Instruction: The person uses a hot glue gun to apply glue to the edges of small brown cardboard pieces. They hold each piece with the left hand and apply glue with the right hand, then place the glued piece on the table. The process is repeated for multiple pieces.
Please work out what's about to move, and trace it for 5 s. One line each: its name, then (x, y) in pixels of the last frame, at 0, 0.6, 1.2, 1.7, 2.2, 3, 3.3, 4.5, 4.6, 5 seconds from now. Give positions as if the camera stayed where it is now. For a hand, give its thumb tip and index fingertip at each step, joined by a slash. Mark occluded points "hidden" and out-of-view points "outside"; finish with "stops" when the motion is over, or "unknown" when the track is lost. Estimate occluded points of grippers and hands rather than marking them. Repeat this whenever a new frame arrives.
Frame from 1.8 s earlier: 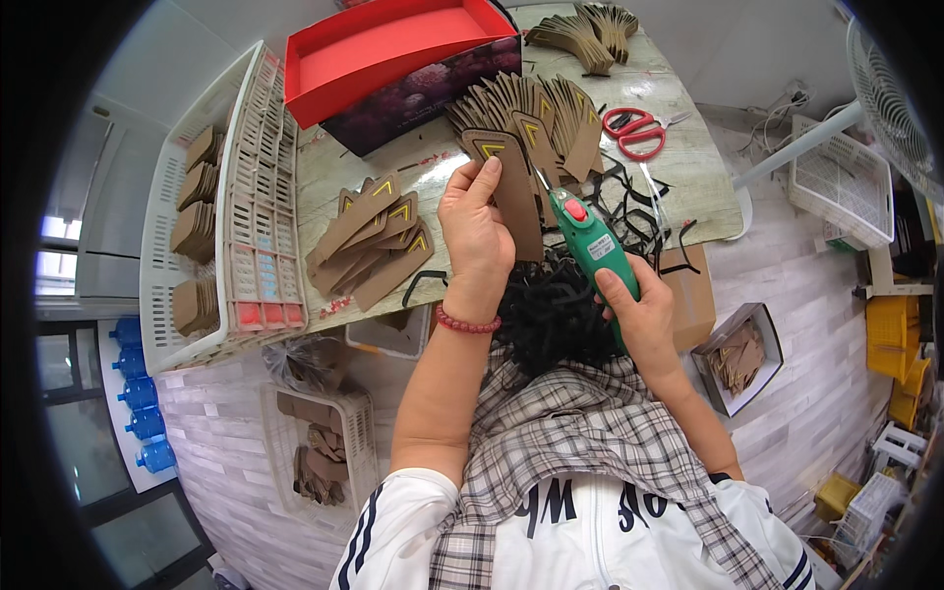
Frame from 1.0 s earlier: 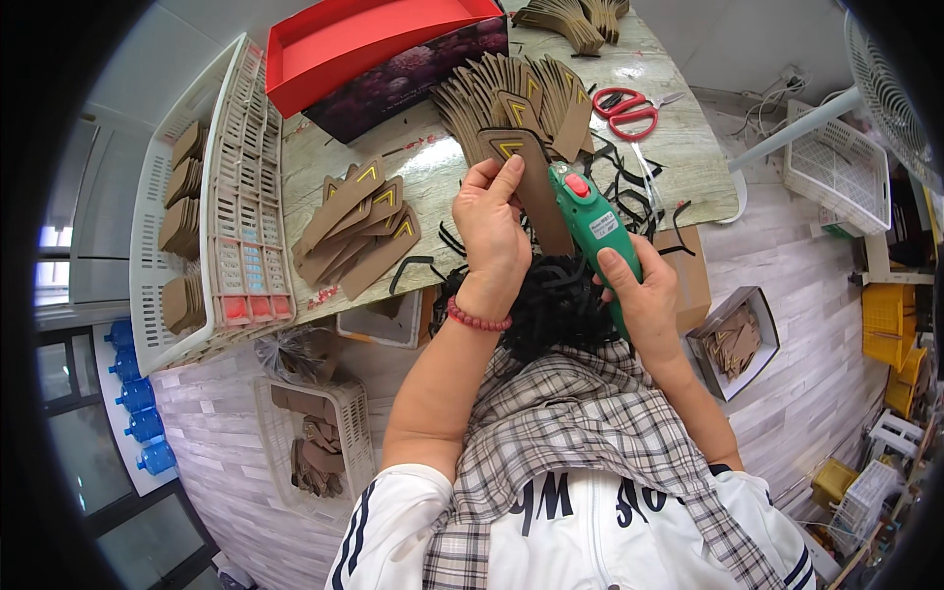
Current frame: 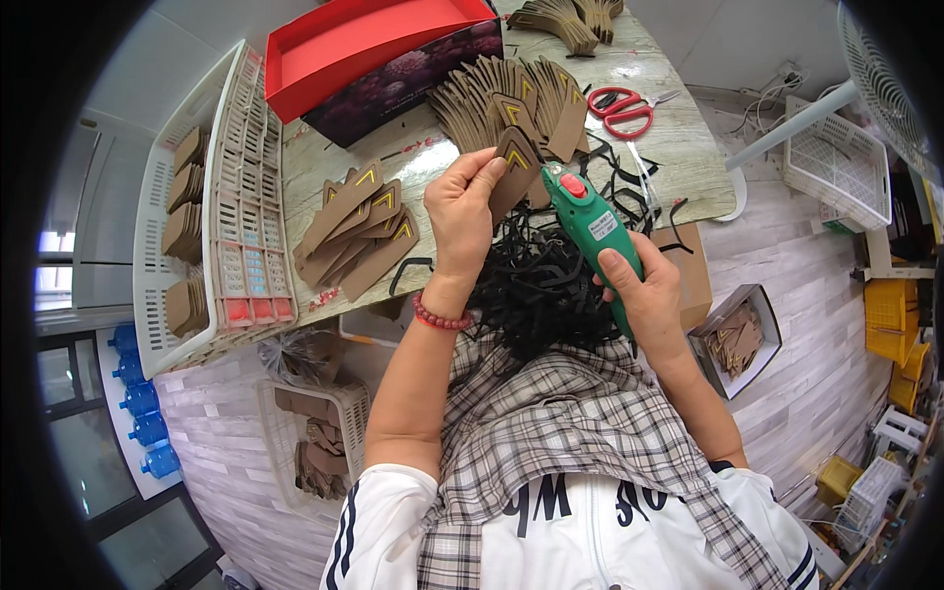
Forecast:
brown piece with yellow chevron: (504, 180) (510, 189) (490, 176) (464, 190) (344, 194) stops
brown piece with yellow chevron: (516, 118) (516, 118) (516, 118) (516, 118) (527, 151) (516, 174) (528, 185) (505, 185) (506, 185) (516, 201)
left hand: (498, 162)/(505, 150) (508, 175)/(512, 169) (498, 158)/(491, 158) (464, 169)/(457, 172) (515, 118)/(489, 124) (487, 145)/(479, 146) (496, 154)/(492, 156) (493, 161)/(494, 149) (497, 162)/(499, 152) (515, 177)/(518, 168)

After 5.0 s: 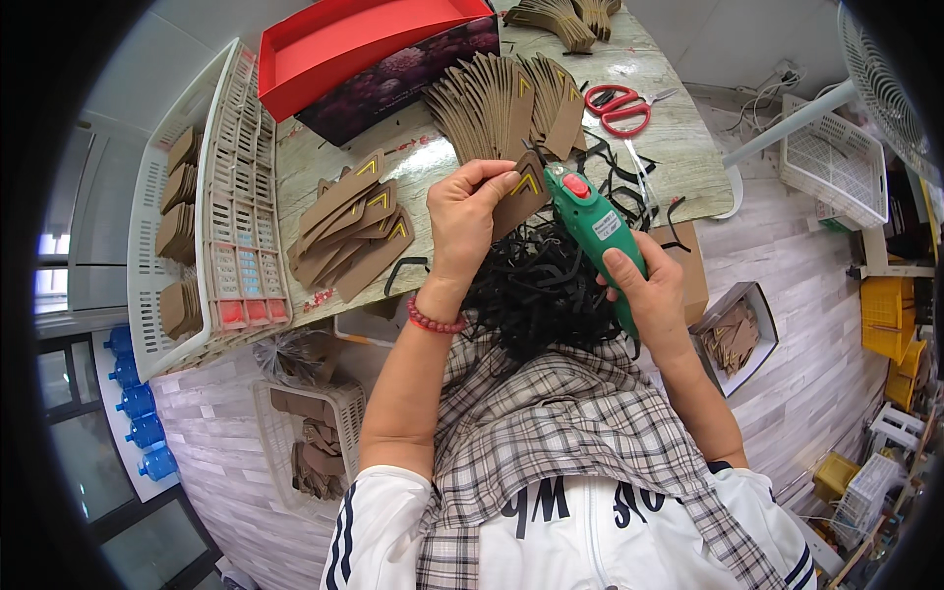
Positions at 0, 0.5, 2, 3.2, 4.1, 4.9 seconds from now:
green electric cutter tool: (599, 229) (603, 234) (577, 234) (614, 225) (595, 222) (580, 229)
brown piece with yellow chevron: (513, 199) (490, 193) (513, 198) (366, 220) stops
brown piece with yellow chevron: hidden hidden hidden (515, 130) (485, 171) (501, 183)
left hand: (512, 175)/(515, 166) (496, 170)/(500, 165) (489, 174)/(471, 165) (516, 101)/(493, 100) (477, 146)/(455, 138) (471, 147)/(463, 149)
right hand: (605, 252)/(601, 239) (612, 259)/(610, 243) (583, 257)/(585, 246) (619, 247)/(617, 243) (601, 240)/(600, 239) (588, 252)/(589, 246)

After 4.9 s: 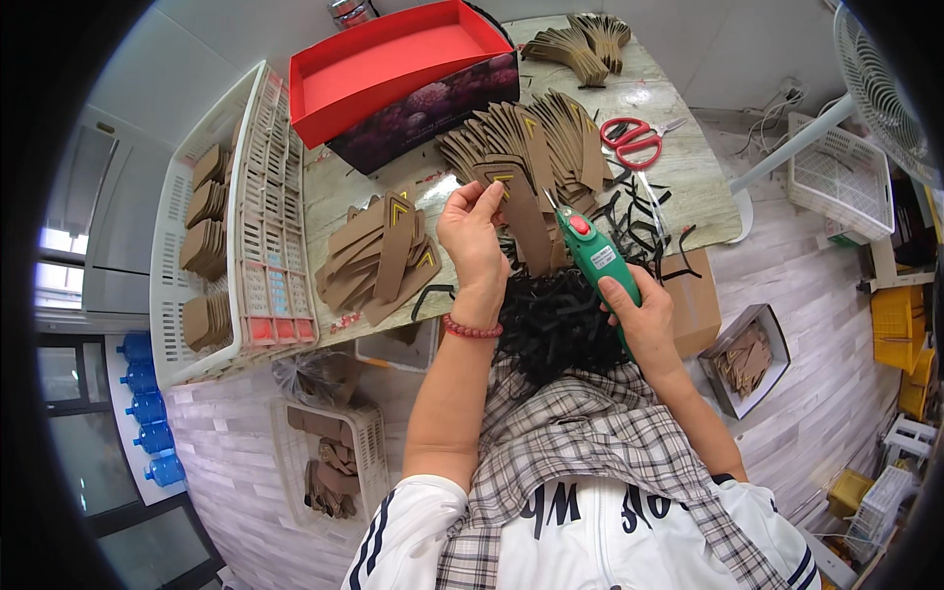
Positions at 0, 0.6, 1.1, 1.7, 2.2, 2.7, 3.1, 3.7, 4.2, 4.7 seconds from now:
green electric cutter tool: (596, 260) (607, 257) (614, 255) (614, 258) (618, 255) (614, 257) (610, 261) (603, 262) (611, 257) (615, 256)
brown piece with yellow chevron: (522, 215) (552, 222) (553, 240) (536, 216) (548, 224) (455, 230) (387, 239) stops
brown piece with yellow chevron: hidden (507, 172) (507, 172) (507, 172) (507, 172) (507, 172) (517, 206) (542, 214) (559, 226) (544, 221)
left hand: (494, 182)/(486, 183) (521, 187)/(515, 188) (531, 196)/(526, 195) (525, 185)/(527, 174) (541, 197)/(543, 189) (414, 180)/(406, 172) (507, 177)/(487, 185) (509, 178)/(504, 180) (531, 192)/(527, 192) (526, 193)/(524, 185)
right hand: (603, 281)/(604, 275) (613, 277)/(613, 272) (619, 276)/(618, 267) (620, 280)/(616, 268) (623, 276)/(621, 266) (620, 278)/(617, 267) (615, 281)/(614, 273) (609, 282)/(608, 274) (614, 279)/(614, 270) (619, 280)/(618, 269)

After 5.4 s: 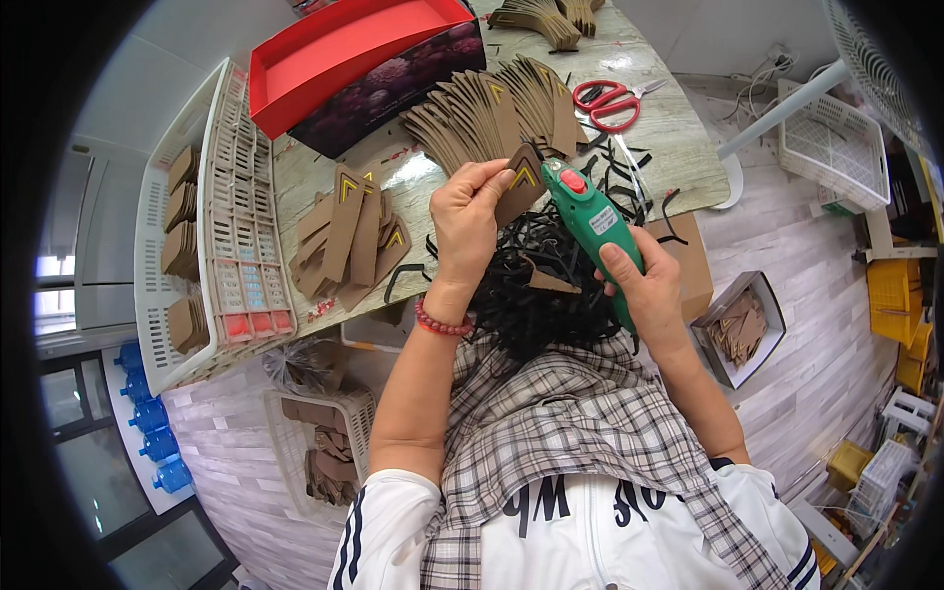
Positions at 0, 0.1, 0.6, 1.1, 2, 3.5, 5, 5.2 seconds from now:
green electric cutter tool: (596, 223) (597, 223) (586, 230) (559, 232) (558, 248) (564, 250) (591, 221) (596, 216)
brown piece with yellow chevron: (513, 189) (515, 192) (472, 185) (444, 195) (438, 202) (444, 208) (328, 207) (328, 207)
left hand: (506, 174)/(510, 164) (507, 177)/(512, 167) (479, 164)/(479, 167) (450, 172)/(446, 174) (442, 185)/(438, 184) (455, 189)/(449, 190) (489, 136)/(497, 92) (491, 129)/(494, 95)
right hand: (601, 247)/(600, 236) (603, 246)/(600, 234) (592, 253)/(592, 238) (571, 259)/(569, 241) (569, 273)/(568, 254) (576, 276)/(573, 258) (600, 246)/(598, 242) (604, 238)/(602, 235)

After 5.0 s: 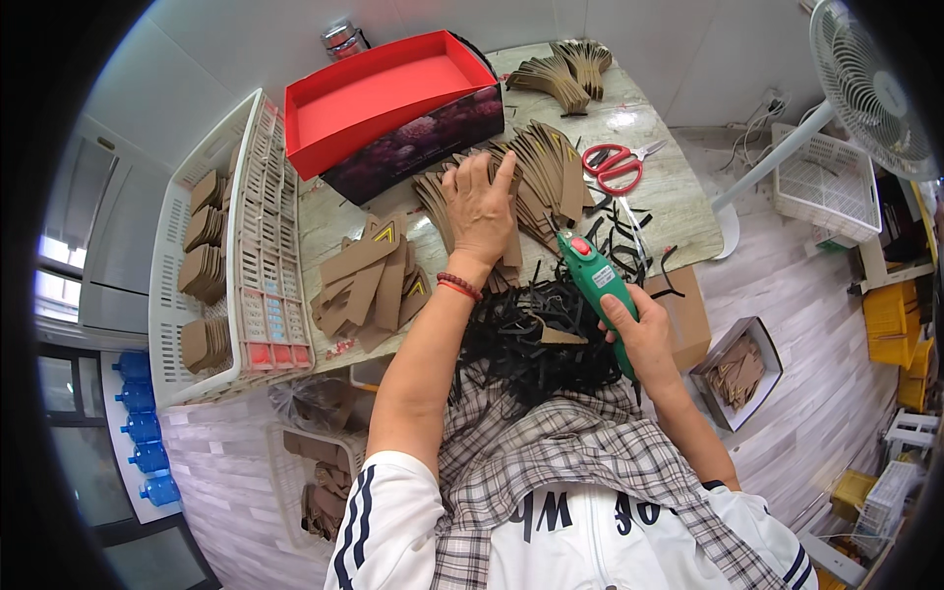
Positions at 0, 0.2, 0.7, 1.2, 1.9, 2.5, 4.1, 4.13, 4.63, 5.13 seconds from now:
brown piece with yellow chevron: hidden (512, 182) (527, 238) (541, 256) (510, 265) (515, 259) (341, 267) stops
brown piece with yellow chevron: hidden hidden hidden (502, 189) (502, 189) (502, 189) (509, 212) (509, 212) (509, 207) (540, 240)
left hand: (505, 196)/(514, 156) (508, 191)/(512, 159) (501, 205)/(504, 206) (520, 222)/(521, 224) (509, 227)/(515, 222) (517, 238)/(523, 235) (500, 178)/(483, 175) (501, 178)/(485, 175) (503, 174)/(495, 175) (513, 206)/(510, 206)

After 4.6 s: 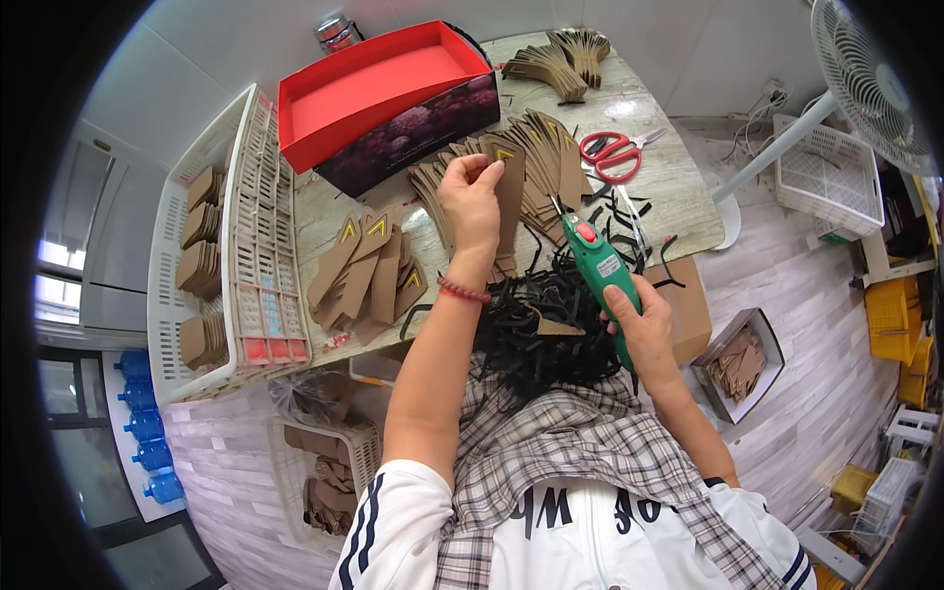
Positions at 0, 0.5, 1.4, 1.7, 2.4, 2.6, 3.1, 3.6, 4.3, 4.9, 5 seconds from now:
brown piece with yellow chevron: (506, 196) (536, 229) (524, 246) (517, 230) (519, 242) (508, 246) (344, 264) stops
brown piece with yellow chevron: hidden (500, 181) (500, 181) (500, 181) (500, 181) (500, 181) (500, 181) (516, 197) (542, 251) (519, 270) (513, 265)
left hand: (499, 162)/(491, 163) (509, 195)/(506, 194) (518, 211)/(517, 204) (513, 207)/(515, 200) (521, 225)/(523, 221) (513, 230)/(515, 226) (475, 176)/(449, 137) (509, 172)/(503, 151) (517, 204)/(518, 205) (517, 215)/(520, 212) (512, 210)/(516, 206)

